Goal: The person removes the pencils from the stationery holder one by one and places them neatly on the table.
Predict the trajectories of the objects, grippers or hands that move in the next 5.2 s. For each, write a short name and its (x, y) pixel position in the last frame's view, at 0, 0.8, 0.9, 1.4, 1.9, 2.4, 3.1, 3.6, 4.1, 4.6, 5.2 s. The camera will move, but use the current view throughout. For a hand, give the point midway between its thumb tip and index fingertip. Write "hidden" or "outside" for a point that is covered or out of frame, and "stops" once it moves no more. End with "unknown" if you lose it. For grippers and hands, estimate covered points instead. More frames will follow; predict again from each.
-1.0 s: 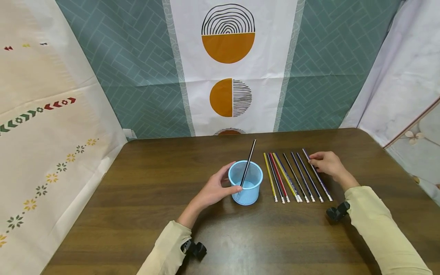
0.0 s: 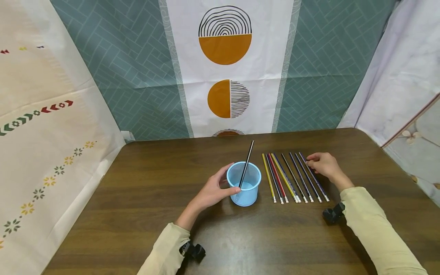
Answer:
black striped pencil: (245, 167) (245, 167) (245, 167) (245, 167) (245, 167) (245, 167) (245, 166) (246, 164) (249, 160) (249, 158) (252, 153)
right hand: (306, 162) (301, 154) (298, 154) (279, 155) (258, 157) (250, 158) (244, 160) (244, 157) (247, 151) (247, 150) (248, 146)

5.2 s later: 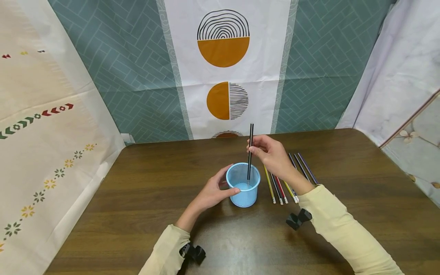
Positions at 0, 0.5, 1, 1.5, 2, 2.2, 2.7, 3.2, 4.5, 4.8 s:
black striped pencil: (250, 154) (251, 148) (254, 144) (261, 146) (270, 152) (275, 154) (285, 160) (298, 163) (319, 171) (321, 173)
right hand: (247, 147) (248, 142) (251, 138) (256, 136) (264, 140) (268, 141) (277, 145) (289, 149) (312, 157) (313, 160)

